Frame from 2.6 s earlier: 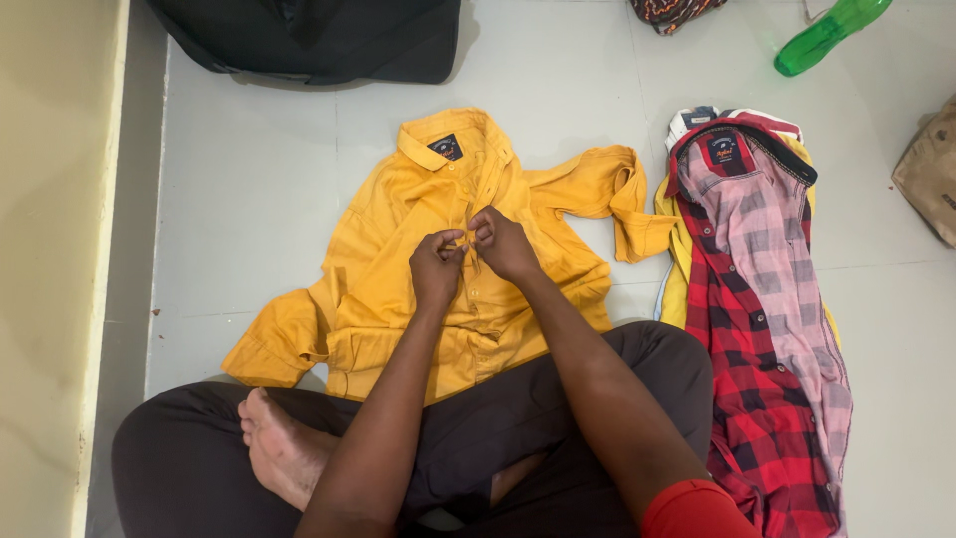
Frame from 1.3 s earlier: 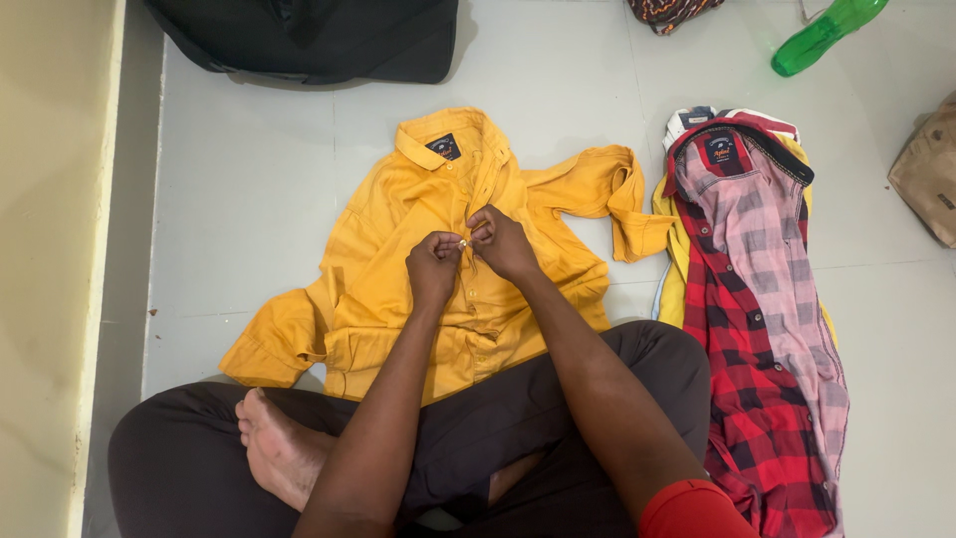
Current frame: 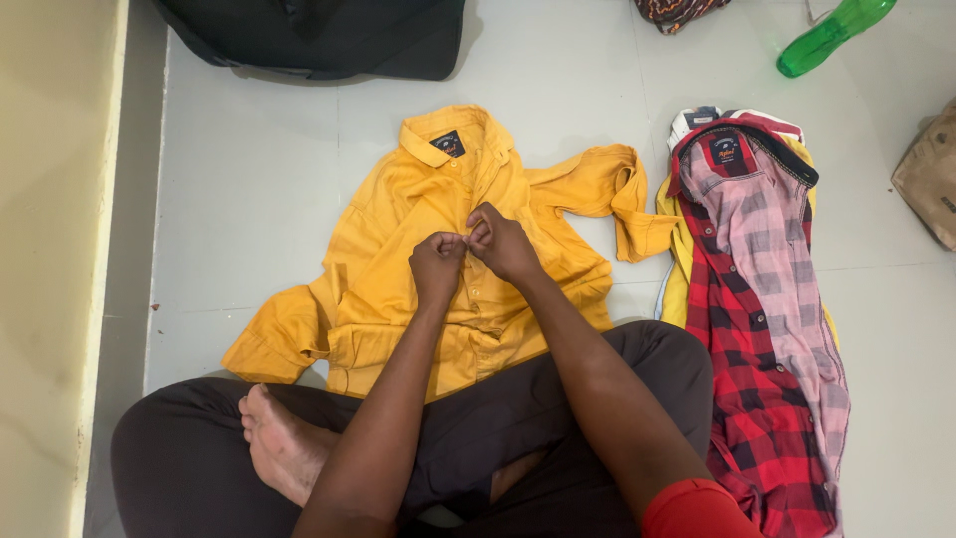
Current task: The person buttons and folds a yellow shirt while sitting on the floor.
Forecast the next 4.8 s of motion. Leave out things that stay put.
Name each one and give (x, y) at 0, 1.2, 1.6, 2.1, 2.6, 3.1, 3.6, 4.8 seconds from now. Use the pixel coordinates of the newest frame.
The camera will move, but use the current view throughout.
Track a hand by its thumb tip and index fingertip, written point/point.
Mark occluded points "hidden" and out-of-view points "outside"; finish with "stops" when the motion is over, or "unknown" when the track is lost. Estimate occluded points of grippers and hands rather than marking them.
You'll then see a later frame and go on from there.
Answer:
left hand: (463, 239)/(461, 241) (461, 241)/(451, 229) (457, 243)/(450, 233) (462, 257)/(452, 240) (461, 255)/(453, 247) (465, 248)/(457, 252) (469, 262)/(415, 218) (419, 178)/(411, 154)
right hand: (469, 243)/(474, 225) (471, 246)/(470, 238) (469, 258)/(480, 245) (469, 262)/(486, 257) (474, 288)/(494, 248) (470, 291)/(480, 278) (483, 259)/(513, 193) (464, 313)/(475, 294)

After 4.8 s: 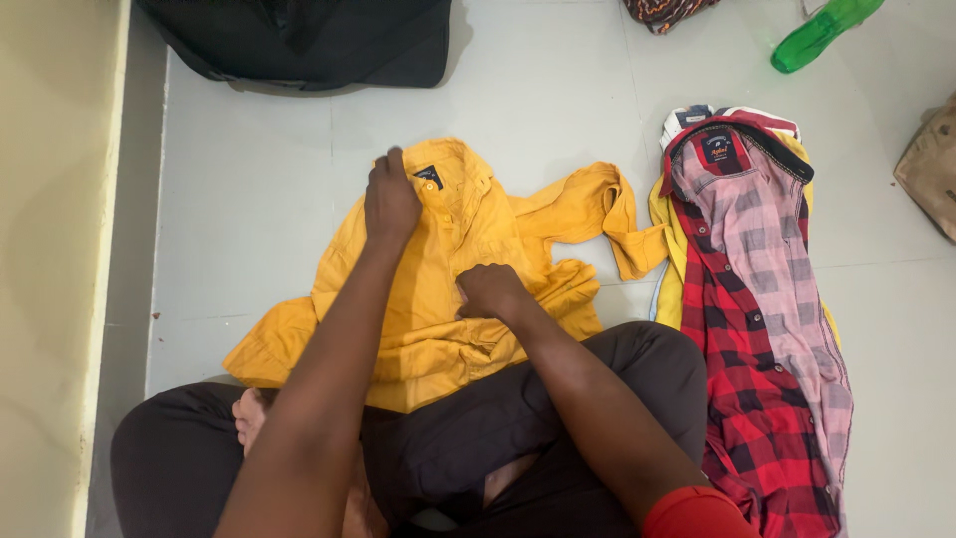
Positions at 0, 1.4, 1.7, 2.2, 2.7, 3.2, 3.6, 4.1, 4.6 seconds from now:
left hand: (411, 184)/(402, 161) (442, 240)/(436, 238) (439, 245)/(432, 246) (434, 244)/(432, 243) (439, 240)/(435, 238) stops
right hand: (459, 318)/(471, 298) (463, 227)/(473, 229) (455, 235)/(465, 222) (462, 237)/(456, 233) (448, 239)/(449, 233) (453, 237)/(453, 232) (451, 238)/(448, 219) (451, 239)/(460, 219) (453, 235)/(459, 218)

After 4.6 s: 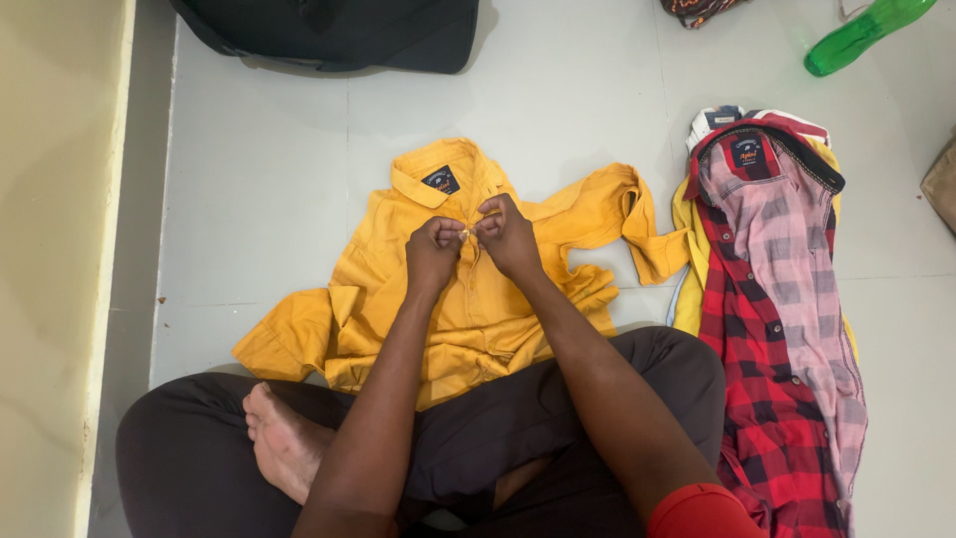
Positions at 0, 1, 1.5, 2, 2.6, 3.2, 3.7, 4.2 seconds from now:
yellow button-up shirt: (469, 285) (470, 286) (471, 285) (469, 285) (468, 285) (472, 280) (435, 251) (374, 253)
left hand: (463, 234)/(460, 229) (462, 233)/(459, 230) (463, 233)/(461, 231) (463, 231)/(458, 232) (458, 229)/(452, 224) (448, 235)/(450, 224) (383, 219)/(336, 192) (315, 203)/(254, 187)
right hand: (476, 228)/(483, 212) (477, 228)/(480, 215) (473, 232)/(479, 215) (469, 237)/(479, 218) (468, 236)/(469, 227) (484, 229)/(490, 218) (529, 272)/(540, 246) (518, 272)/(535, 226)

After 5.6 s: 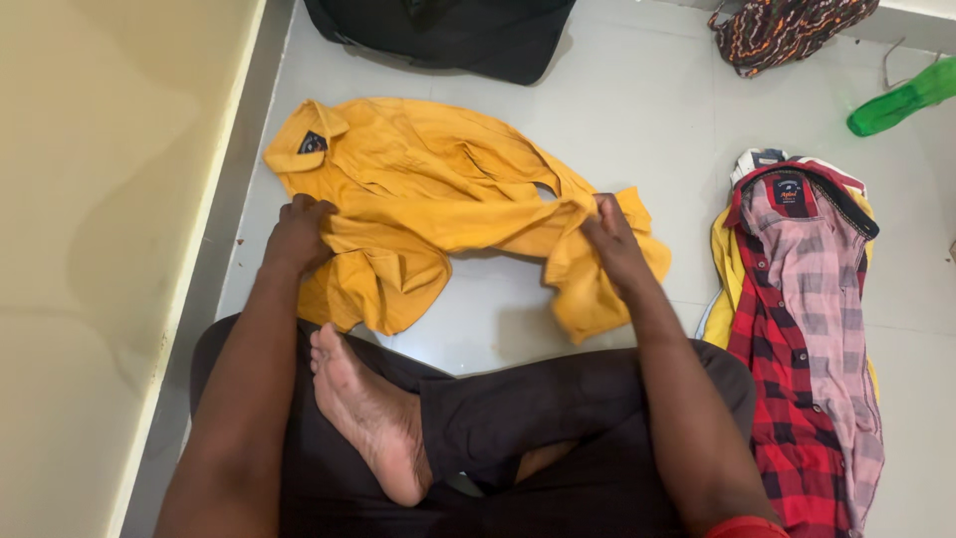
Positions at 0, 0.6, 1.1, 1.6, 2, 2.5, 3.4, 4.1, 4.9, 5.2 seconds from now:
yellow button-up shirt: (433, 209) (402, 309) (473, 220) (465, 205) (471, 205) (473, 198) (487, 221) (467, 229) stops
left hand: (322, 245)/(329, 209) (154, 206)/(160, 211) (357, 129)/(307, 71) (393, 300)/(362, 290) (499, 344)/(508, 319) (486, 307)/(490, 281) (401, 317)/(403, 294) (300, 265)/(250, 238) (347, 244)/(308, 196) (339, 246)/(285, 202)
right hand: (574, 231)/(576, 212) (528, 491)/(517, 482) (658, 208)/(659, 227) (632, 266)/(652, 260) (663, 221)/(674, 198) (674, 210)/(685, 196) (630, 235)/(652, 200) (522, 280)/(525, 250) (558, 228)/(579, 198) (564, 217)/(590, 188)

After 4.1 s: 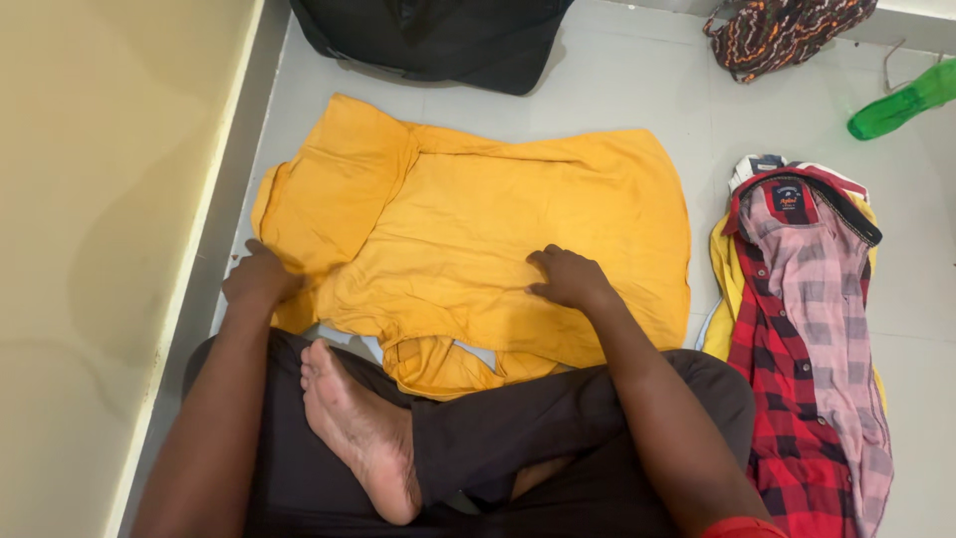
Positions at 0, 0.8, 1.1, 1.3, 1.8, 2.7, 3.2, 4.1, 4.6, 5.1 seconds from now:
yellow button-up shirt: (471, 239) (473, 237) (470, 241) (472, 240) (476, 239) (474, 226) (471, 227) (468, 223) (461, 217) (457, 218)
left hand: (301, 277)/(250, 250) (348, 255)/(309, 206) (340, 257)/(285, 213) (315, 253)/(242, 249) (320, 263)/(316, 266) (308, 248)/(295, 243) (296, 275)/(281, 262) (275, 267)/(279, 249) (309, 242)/(310, 229) (309, 240)/(311, 238)
right hand: (528, 291)/(530, 260) (564, 237)/(585, 205) (570, 225)/(596, 195) (544, 244)/(555, 228) (481, 326)/(473, 301) (581, 320)/(574, 305) (623, 313)/(611, 305) (674, 314)/(677, 303) (563, 299)/(565, 277) (546, 229)/(537, 226)

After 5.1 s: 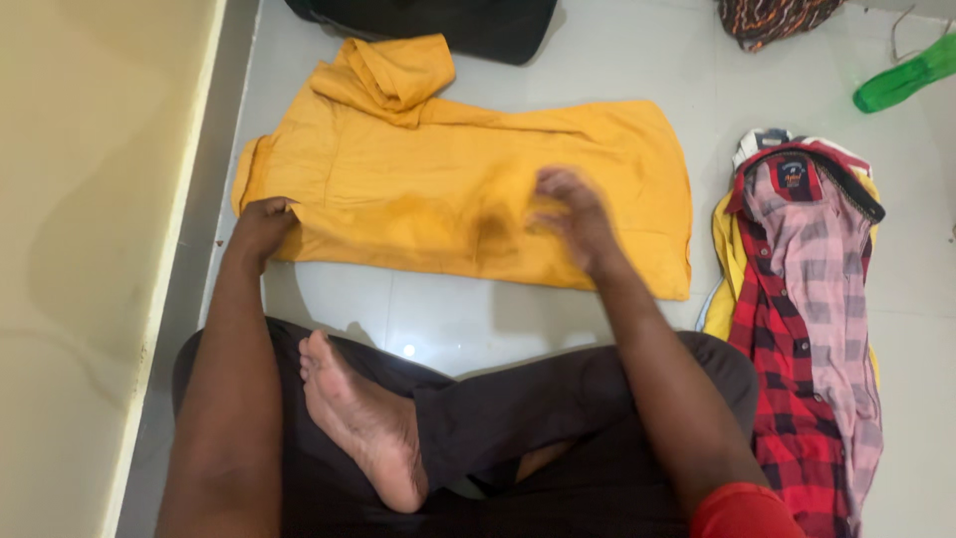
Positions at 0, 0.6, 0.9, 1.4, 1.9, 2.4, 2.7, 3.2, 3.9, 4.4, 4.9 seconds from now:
left hand: (300, 215)/(302, 213) (293, 204)/(288, 220) (302, 213)/(281, 216) (302, 234)/(274, 233) (334, 205)/(319, 229) (341, 229)/(327, 251) (343, 236)/(331, 250) (357, 228)/(335, 234) (363, 221)/(351, 233) (321, 209)/(334, 217) (319, 229)/(325, 236)
right hand: (556, 209)/(546, 204) (668, 248)/(673, 233) (661, 259)/(675, 243) (678, 288)/(684, 270) (532, 252)/(539, 262) (669, 252)/(688, 300) (608, 241)/(621, 272) (580, 201)/(590, 204) (599, 104)/(604, 111) (624, 237)/(627, 242) (628, 243)/(627, 221)

